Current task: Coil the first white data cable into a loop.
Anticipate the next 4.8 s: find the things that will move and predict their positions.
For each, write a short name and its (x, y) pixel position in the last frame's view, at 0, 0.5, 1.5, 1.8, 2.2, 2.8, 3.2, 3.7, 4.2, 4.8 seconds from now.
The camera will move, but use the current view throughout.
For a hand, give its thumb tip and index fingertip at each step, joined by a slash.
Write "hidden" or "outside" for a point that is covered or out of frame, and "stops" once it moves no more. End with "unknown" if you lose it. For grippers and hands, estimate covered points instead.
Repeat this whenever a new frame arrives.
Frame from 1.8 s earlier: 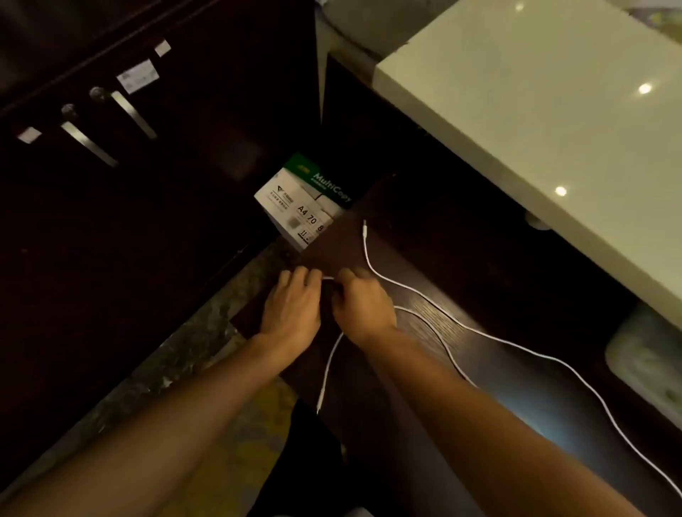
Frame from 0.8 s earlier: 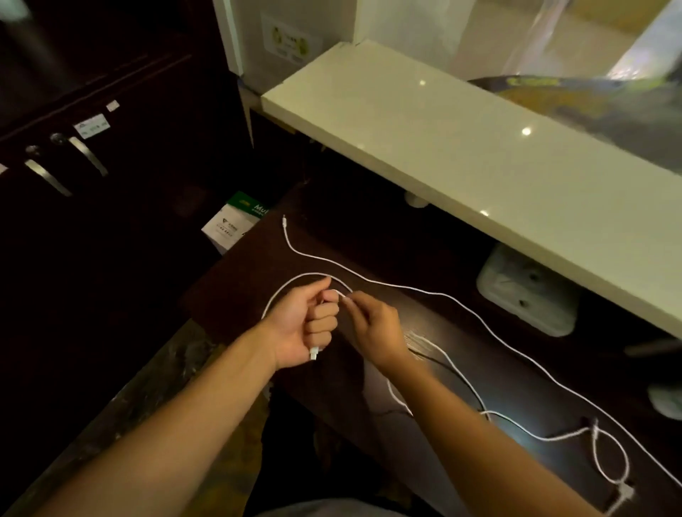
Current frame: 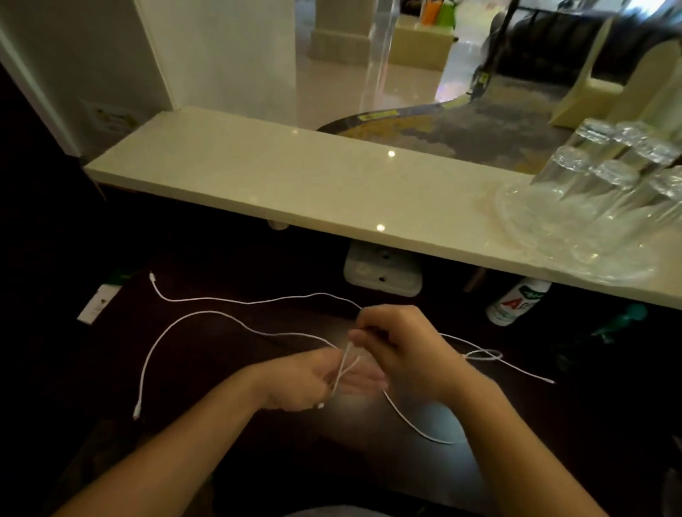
white USB data cable: (343, 365) (351, 340) (346, 365) (340, 350) (332, 341) (351, 377) (331, 351) (335, 340) (366, 359) (351, 334)
left hand: (338, 398)/(383, 377) (352, 367)/(402, 333) (337, 408)/(381, 355) (334, 390)/(387, 333) (335, 370)/(360, 315) (345, 421)/(384, 362) (328, 388)/(375, 326) (337, 378)/(362, 320) (354, 398)/(395, 344) (350, 371)/(391, 310)
right hand: (347, 332)/(352, 343) (356, 363)/(359, 382) (348, 315)/(361, 331) (347, 368)/(350, 378) (336, 383)/(325, 403) (346, 326)/(361, 335) (336, 371)/(338, 383) (343, 394)/(342, 410) (361, 296)/(363, 298) (345, 380)/(339, 390)

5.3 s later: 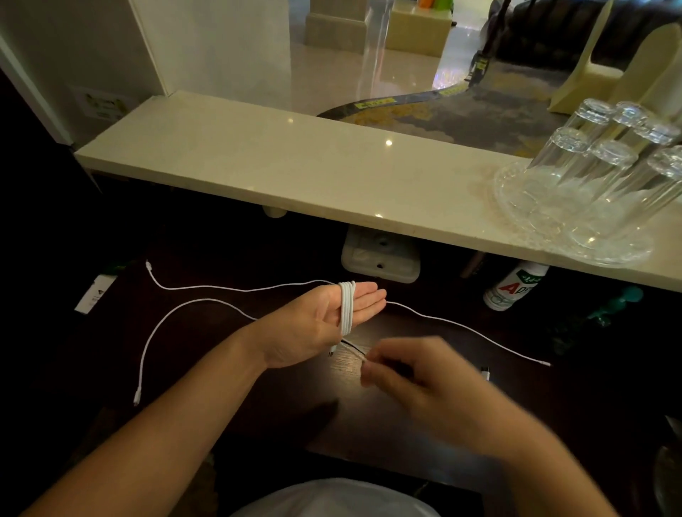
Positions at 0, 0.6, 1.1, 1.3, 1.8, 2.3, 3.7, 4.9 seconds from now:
white USB data cable: (346, 309) (369, 350) (354, 331) (357, 326) (367, 313) (371, 338) (369, 353) (384, 354)
left hand: (343, 344)/(371, 289) (354, 395)/(419, 333) (348, 364)/(400, 307) (354, 359)/(406, 303) (365, 266)/(411, 285) (377, 289)/(414, 312) (398, 306)/(415, 352) (345, 337)/(368, 349)
right hand: (362, 368)/(364, 389) (364, 294)/(364, 306) (355, 363)/(343, 367) (369, 355)/(352, 354) (373, 326)/(348, 317) (384, 341)/(357, 326) (386, 361)/(367, 362) (389, 346)/(369, 355)

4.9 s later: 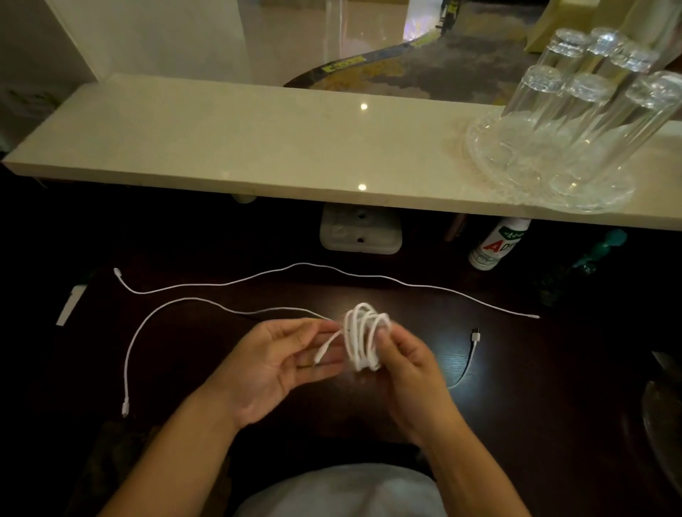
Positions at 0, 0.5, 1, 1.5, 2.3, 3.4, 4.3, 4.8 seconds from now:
white USB data cable: (363, 337) (344, 326) (327, 324) (314, 336) (329, 330) (337, 342) (309, 335) (327, 348)
left hand: (319, 326)/(346, 334) (345, 315)/(340, 335) (328, 310)/(331, 333) (316, 319)/(325, 340) (329, 317)/(338, 337) (323, 320)/(320, 334) (308, 326)/(306, 342) (336, 337)/(344, 354)
right hand: (367, 328)/(349, 339) (356, 319)/(357, 346) (339, 318)/(341, 347) (347, 327)/(315, 327) (361, 346)/(342, 336) (340, 364)/(338, 329) (347, 367)/(333, 356) (340, 345)/(327, 344)

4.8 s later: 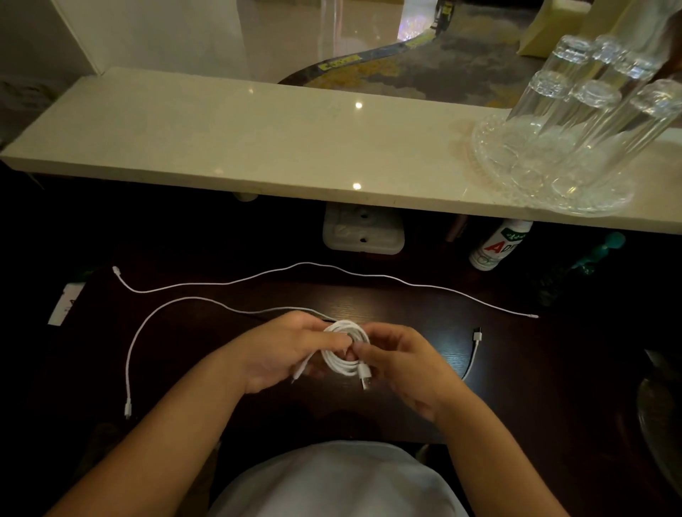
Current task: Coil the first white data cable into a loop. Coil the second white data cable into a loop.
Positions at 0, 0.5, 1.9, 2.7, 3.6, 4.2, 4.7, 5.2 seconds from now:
white USB data cable: (345, 349) (333, 355) (215, 362) stops
off-white USB data cable: (296, 308) (296, 308) (296, 308) (238, 293) (186, 281) (178, 258) (181, 259) (197, 303)
left hand: (351, 338)/(358, 354) (336, 329)/(352, 349) (212, 348)/(205, 348) (132, 340)/(133, 329) (148, 280)/(168, 222) (116, 300)/(168, 267) (149, 262)/(175, 221) (162, 321)/(188, 310)
right hand: (353, 346)/(340, 345) (340, 340)/(322, 358) (263, 362)/(262, 356) (142, 332)/(137, 308) (155, 288)/(161, 295) (171, 234)/(167, 236) (168, 282)/(167, 298) (145, 272)/(150, 270)

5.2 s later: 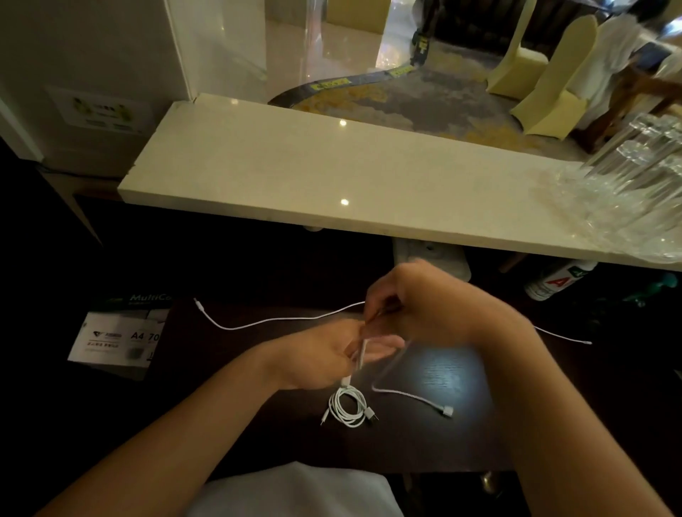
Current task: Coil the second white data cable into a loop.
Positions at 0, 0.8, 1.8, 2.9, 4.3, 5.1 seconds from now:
off-white USB data cable: (361, 350) (331, 303) (345, 310) (343, 313) (348, 383) (359, 373)
left hand: (354, 374)/(382, 362) (333, 322)/(346, 274) (341, 305)/(392, 287) (300, 230)/(393, 291) (382, 309)/(393, 386) (363, 345)/(363, 347)
right hand: (365, 328)/(367, 326) (365, 352)/(365, 366) (359, 334)/(360, 357) (352, 340)/(358, 370) (352, 360)/(369, 353) (369, 337)/(369, 338)

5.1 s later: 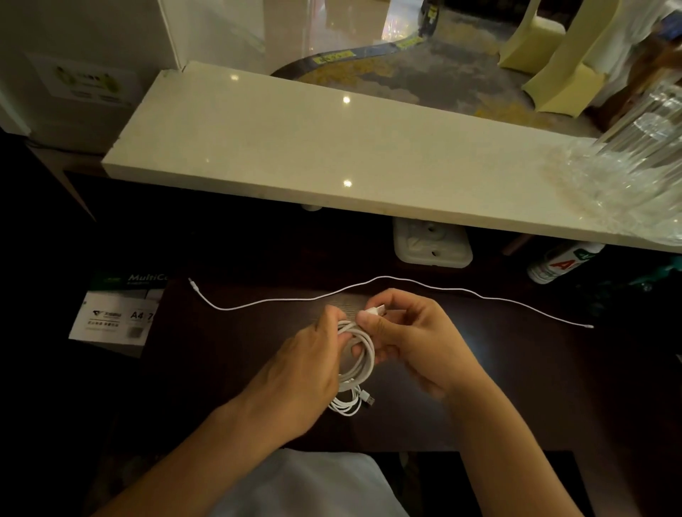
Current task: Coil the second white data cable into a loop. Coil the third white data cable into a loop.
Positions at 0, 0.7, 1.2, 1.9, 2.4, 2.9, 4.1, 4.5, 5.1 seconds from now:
off-white USB data cable: (352, 355) (350, 344) (338, 345) (361, 339) (362, 366) (357, 358) (369, 366) (397, 355) (394, 360)
left hand: (355, 327)/(355, 329) (345, 317)/(342, 328) (341, 314)/(354, 348) (353, 319)/(362, 311) (353, 333)/(356, 328) (363, 331)/(361, 330) (332, 342)/(339, 352) (376, 323)/(375, 343) (283, 305)/(280, 286)
right hand: (361, 319)/(361, 320) (346, 336)/(325, 345) (342, 348)/(342, 304) (367, 321)/(368, 311) (363, 332)/(366, 324) (379, 322)/(367, 334) (381, 362)/(378, 353) (404, 355)/(403, 347) (428, 360)/(424, 354)

